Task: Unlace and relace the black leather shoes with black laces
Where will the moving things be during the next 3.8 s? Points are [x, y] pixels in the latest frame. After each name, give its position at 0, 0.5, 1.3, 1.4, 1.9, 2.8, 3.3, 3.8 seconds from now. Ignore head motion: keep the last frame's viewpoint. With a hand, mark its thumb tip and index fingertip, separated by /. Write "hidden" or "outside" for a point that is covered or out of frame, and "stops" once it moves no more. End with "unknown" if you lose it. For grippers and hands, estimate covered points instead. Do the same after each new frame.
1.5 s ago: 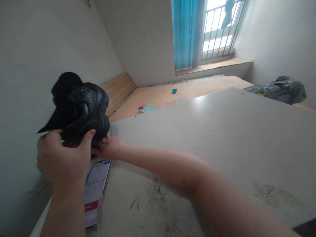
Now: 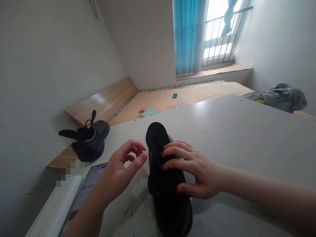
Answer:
black leather shoe: [169, 186] [174, 187] [183, 192] [183, 191] [183, 190] [186, 198] stops
black insole: [165, 172] [172, 178] [179, 182] [178, 182] [178, 181] [179, 178] [165, 144] [191, 167]
black shoelace: [167, 171] [170, 175] [209, 129] [202, 141] [193, 139] stops
left hand: [146, 155]/[144, 157] [159, 168]/[156, 165] [163, 176]/[157, 172] [164, 176]/[157, 172] [163, 176]/[157, 171] [132, 154]/[150, 140] [133, 172]/[152, 138] [159, 166]/[164, 149]
right hand: [174, 194]/[163, 171] [183, 180]/[169, 173] [195, 121]/[204, 127] [194, 131]/[200, 136] [199, 171]/[203, 175] [185, 141]/[173, 128] [183, 144]/[174, 154] [181, 157]/[187, 157]

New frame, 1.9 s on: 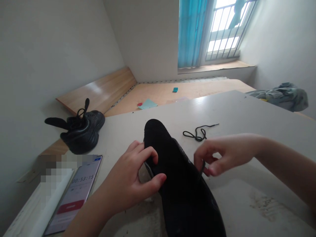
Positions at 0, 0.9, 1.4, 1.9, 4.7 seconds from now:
black leather shoe: [184, 190] [188, 200] [188, 200] [188, 200] [195, 192]
black insole: [178, 179] [181, 177] [167, 138] [193, 164] [205, 193]
left hand: [161, 173]/[155, 167] [127, 149]/[148, 133] [127, 171]/[152, 131] [157, 162]/[164, 144] [162, 145]/[173, 143]
right hand: [201, 169]/[204, 173] [187, 136]/[174, 121] [188, 139]/[175, 150] [183, 153]/[188, 153] [222, 206]/[268, 223]

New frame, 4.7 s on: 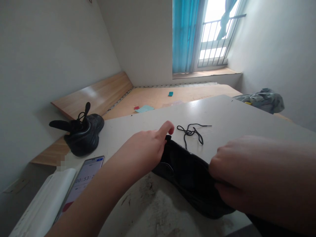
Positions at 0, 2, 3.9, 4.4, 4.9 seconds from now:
black leather shoe: [190, 179] [196, 188] [195, 187] [194, 186] [179, 169]
left hand: [162, 141]/[170, 140] [167, 183]/[174, 142] stops
right hand: [210, 185]/[240, 190] [175, 183]/[164, 176] unknown

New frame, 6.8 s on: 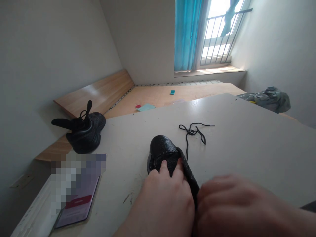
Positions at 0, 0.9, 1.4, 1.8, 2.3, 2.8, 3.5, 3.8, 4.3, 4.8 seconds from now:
black leather shoe: [172, 165] [180, 189] stops
black shoelace: [194, 132] [173, 124] [151, 96] [130, 97] [172, 123] [171, 132] [172, 133] [172, 134] [177, 136] [175, 153]
left hand: [185, 203]/[185, 191] [175, 131]/[173, 122] [86, 85]/[97, 81] unknown

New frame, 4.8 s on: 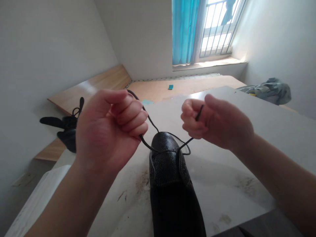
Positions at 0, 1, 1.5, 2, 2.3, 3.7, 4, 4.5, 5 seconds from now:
black shoelace: [165, 150] [155, 121] [153, 135] [149, 139] [149, 138] [156, 131] [140, 113] [192, 136] [179, 139]
left hand: [132, 94]/[112, 116] [156, 127]/[151, 112] [147, 146]/[139, 161] [139, 162]/[136, 175] [138, 162]/[136, 173] unknown
right hand: [184, 106]/[189, 122] [157, 142]/[172, 153] [155, 152]/[162, 156] [161, 154]/[153, 159] [161, 155]/[153, 158] [176, 126]/[184, 134] [170, 124]/[176, 131] [220, 94]/[217, 98] [171, 119]/[169, 130]

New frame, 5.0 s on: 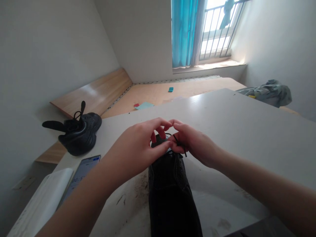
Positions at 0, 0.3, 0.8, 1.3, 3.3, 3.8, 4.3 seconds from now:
black leather shoe: [172, 190] [172, 190] [172, 190] [172, 190] [171, 196] [166, 194] [165, 192]
black shoelace: [177, 143] [184, 148] [170, 151] [174, 148] [189, 128] [138, 108] [160, 103]
left hand: [170, 143]/[174, 134] [187, 164]/[178, 154] [182, 150]/[178, 152] [167, 128]/[165, 133] [180, 166]/[175, 152] [175, 168]/[176, 154] [169, 131]/[172, 123]
right hand: [169, 123]/[167, 134] [169, 117]/[164, 128] [169, 118]/[165, 133] [164, 125]/[172, 142] [195, 79]/[222, 131] [137, 66]/[143, 85] [155, 67]/[160, 80]

